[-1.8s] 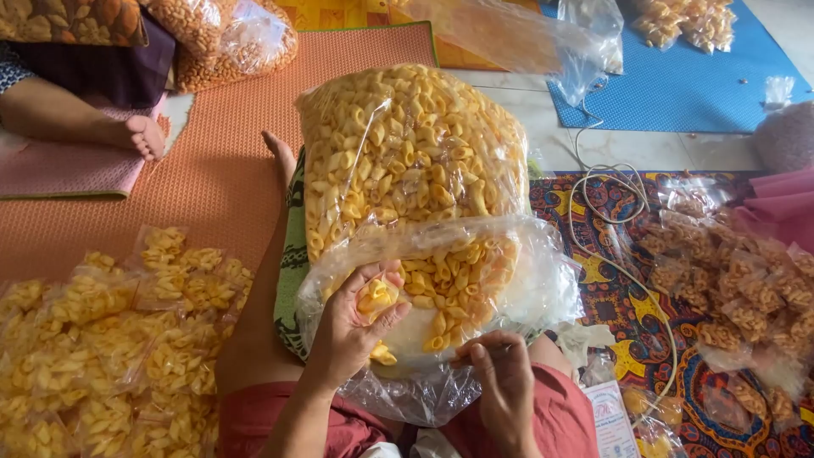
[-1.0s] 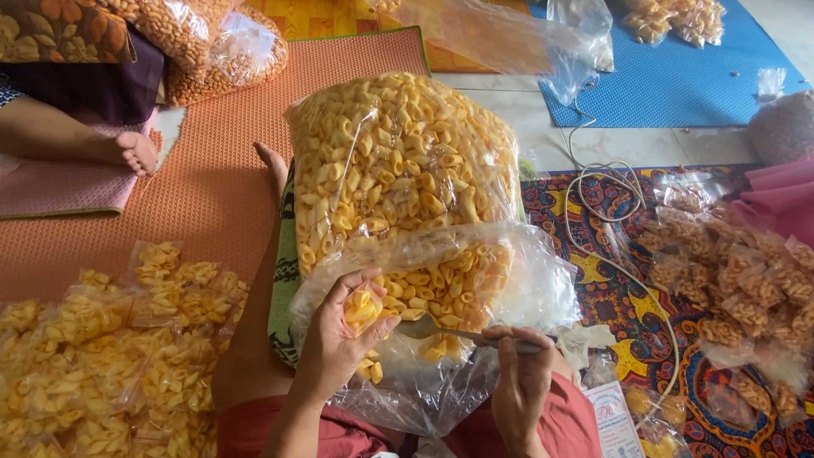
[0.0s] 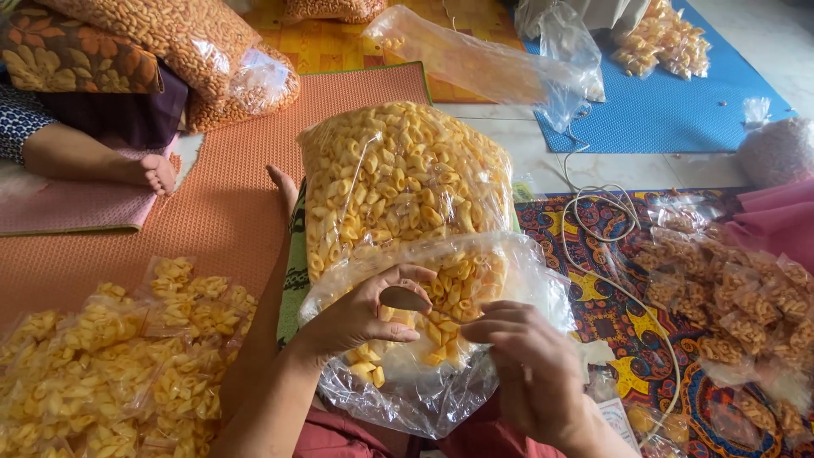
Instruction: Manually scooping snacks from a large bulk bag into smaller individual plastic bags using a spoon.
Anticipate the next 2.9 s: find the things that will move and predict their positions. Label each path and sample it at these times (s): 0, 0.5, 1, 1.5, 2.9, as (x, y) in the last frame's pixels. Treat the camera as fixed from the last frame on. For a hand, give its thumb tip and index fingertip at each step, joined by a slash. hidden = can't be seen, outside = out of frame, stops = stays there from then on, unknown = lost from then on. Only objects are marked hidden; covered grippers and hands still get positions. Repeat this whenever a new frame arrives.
metal spoon: (448, 316) (461, 321) (477, 298) (442, 295) (421, 301)
small clear zip bag: (389, 318) (391, 315) (375, 332) (400, 327) (424, 350)
left hand: (415, 340)/(433, 279) (404, 340)/(430, 284) (378, 338)/(373, 309) (398, 322)/(393, 293) (419, 343)/(423, 339)
right hand: (494, 346)/(491, 342) (502, 367)/(495, 371) (526, 293)/(539, 271) (450, 309)/(461, 279) (447, 345)/(447, 348)

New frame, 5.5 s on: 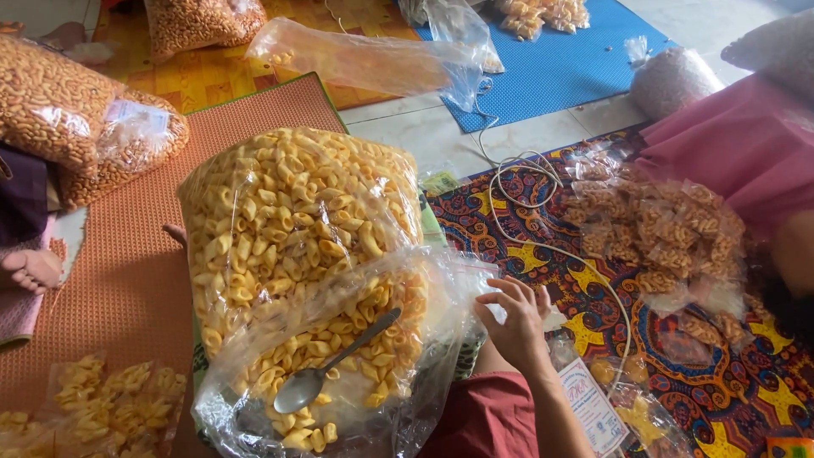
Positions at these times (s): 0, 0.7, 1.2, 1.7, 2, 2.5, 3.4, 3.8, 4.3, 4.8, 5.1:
metal spoon: (338, 359) (338, 359) (338, 359) (338, 359) (338, 359) (338, 359) (338, 359) (338, 359) (335, 364) (335, 380) (375, 402)
small clear zip bag: hidden (499, 259) (424, 373) (360, 394) (334, 372) (348, 392) (334, 418) (293, 413) (266, 405) (265, 407) (269, 416)
spare clear zip bag with red strip: hidden (502, 253) (424, 371) (378, 351) (335, 217) (282, 242) stops
right hand: (478, 308)/(479, 305) (520, 283)/(520, 279) (471, 384)/(472, 376) (408, 343)/(402, 295) (360, 198)/(356, 162) (378, 392)/(374, 347) outside/(337, 444) (420, 335)/(399, 315) (402, 325)/(387, 308) (402, 359)/(392, 341) (444, 379)/(444, 365)

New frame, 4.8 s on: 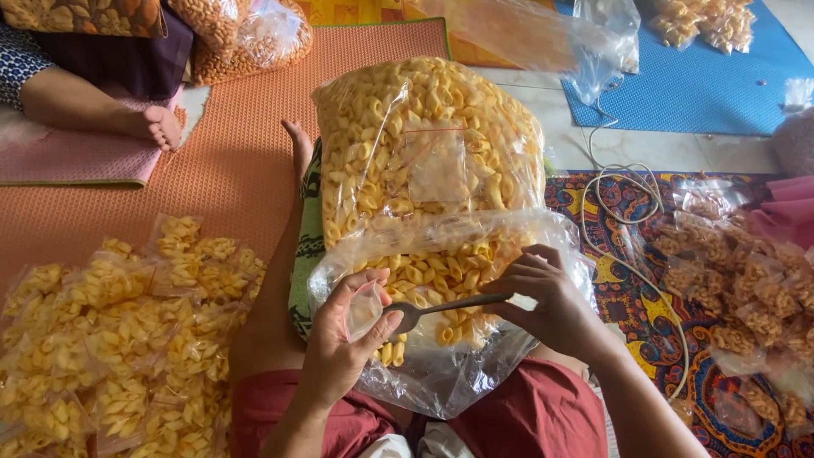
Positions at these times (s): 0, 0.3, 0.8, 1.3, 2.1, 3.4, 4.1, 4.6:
metal spoon: (448, 307) (487, 335) (476, 361) (536, 329) (526, 379) (455, 350) (468, 367) (544, 332)
small clear zip bag: (364, 313) (366, 322) (378, 317) (391, 313) (416, 310) (388, 294) (386, 296) (405, 304)
left hand: (396, 320)/(388, 276) (400, 329)/(389, 283) (410, 325)/(400, 281) (420, 318)/(406, 277) (447, 322)/(433, 278) (418, 298)/(405, 261) (420, 306)/(402, 259) (432, 316)/(420, 271)
right hand: (486, 314)/(481, 295) (526, 343)/(529, 331) (494, 375)/(494, 363) (597, 356)/(596, 344) (488, 361)/(486, 340) (482, 369)/(480, 362) (524, 367)/(506, 362) (603, 339)/(585, 330)

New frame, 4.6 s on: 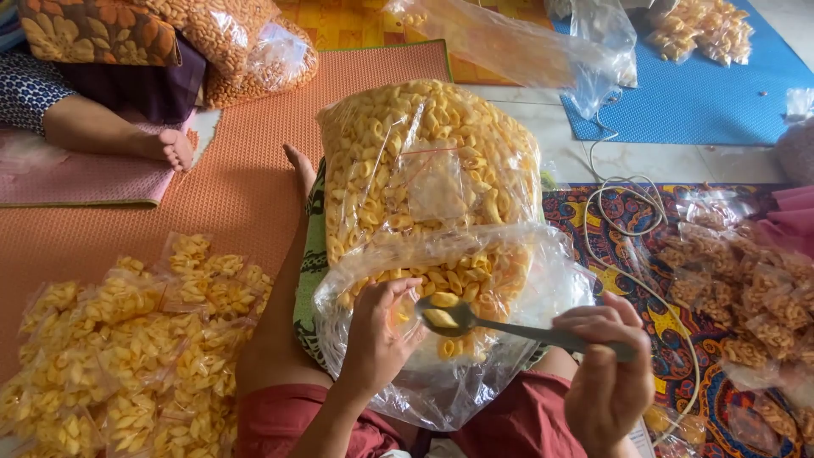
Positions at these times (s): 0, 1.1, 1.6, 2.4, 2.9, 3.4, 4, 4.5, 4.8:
metal spoon: (515, 329) (459, 370) (522, 329) (437, 363) (454, 370) (515, 315) (451, 368) (450, 349) (477, 343)
small clear zip bag: (402, 314) (382, 309) (399, 315) (379, 299) (376, 302) (400, 305) (379, 295) (375, 297) (388, 304)
left hand: (430, 326)/(416, 281) (411, 318)/(396, 277) (426, 326)/(413, 283) (413, 308)/(397, 267) (411, 310)/(396, 267) (432, 317)/(415, 273) (413, 306)/(397, 260) (407, 310)/(394, 264) (419, 318)/(405, 269)
right hand: (592, 342)/(575, 333) (498, 372)/(488, 367) (599, 343)/(587, 332) (470, 384)/(464, 387) (491, 376)/(485, 367) (578, 337)/(575, 328) (483, 375)/(484, 370) (452, 352)/(450, 343) (529, 352)/(521, 346)

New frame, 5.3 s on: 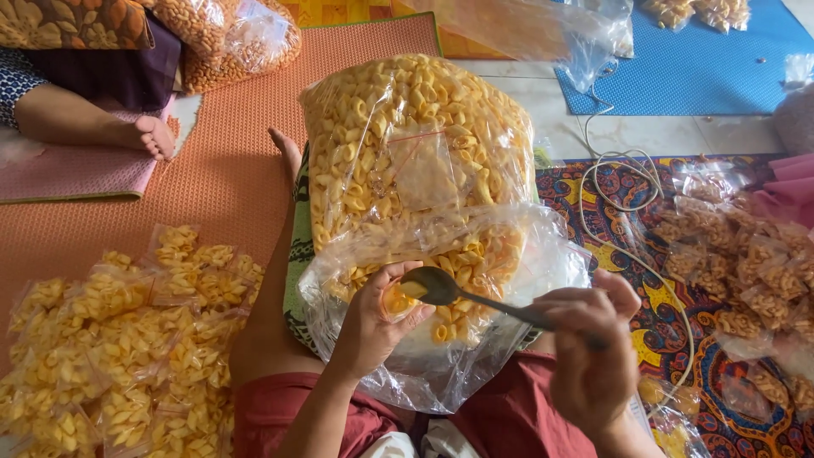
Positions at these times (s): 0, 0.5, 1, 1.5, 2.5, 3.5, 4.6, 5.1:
metal spoon: (496, 305) (467, 342) (501, 320) (503, 336) (496, 313) (510, 316) (524, 329) (477, 326)
small clear zip bag: (398, 300) (399, 304) (398, 310) (395, 303) (390, 304) (386, 303) (383, 290) (382, 295)
left hand: (433, 314)/(424, 269) (427, 329)/(430, 284) (421, 332)/(429, 291) (418, 318)/(419, 277) (419, 316)/(418, 276) (414, 322)/(409, 273) (411, 307)/(407, 260) (410, 309)/(405, 267)
right hand: (559, 325)/(544, 321) (494, 392)/(509, 382) (575, 353)/(573, 349) (536, 360)/(543, 356) (553, 280)/(539, 273) (574, 301)/(568, 289) (583, 317)/(575, 310) (524, 342)/(519, 335)

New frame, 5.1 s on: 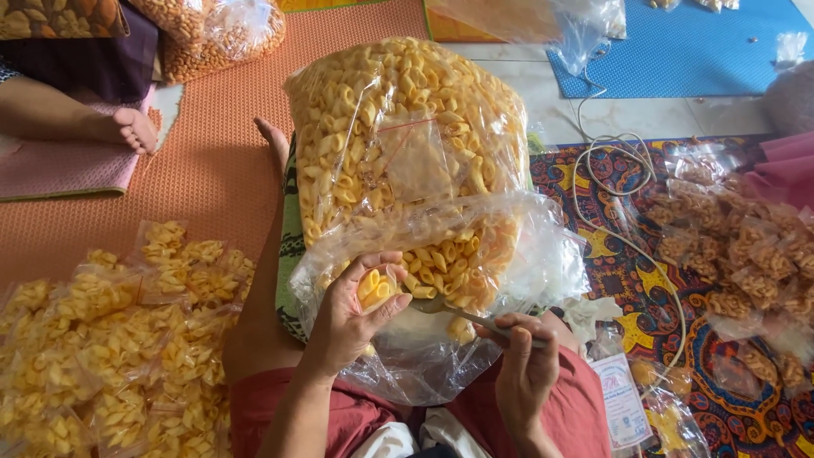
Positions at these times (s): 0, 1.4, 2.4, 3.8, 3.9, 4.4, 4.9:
metal spoon: (473, 319) (487, 289) (509, 255) (448, 277) stops
small clear zip bag: (376, 290) (396, 299) (395, 309) (418, 318) (418, 315) (417, 322) (413, 326)
left hand: (405, 304)/(400, 261) (422, 321)/(431, 259) (413, 320)/(419, 270) (418, 320)/(414, 302) (416, 323)/(414, 298) (409, 326)/(393, 285) (410, 328)/(394, 288)
right hand: (521, 334)/(515, 327) (578, 346)/(563, 321) (608, 263)/(598, 252) (424, 331)/(423, 309) (426, 326)/(426, 304) (424, 326)/(419, 306) (424, 328)/(418, 311)

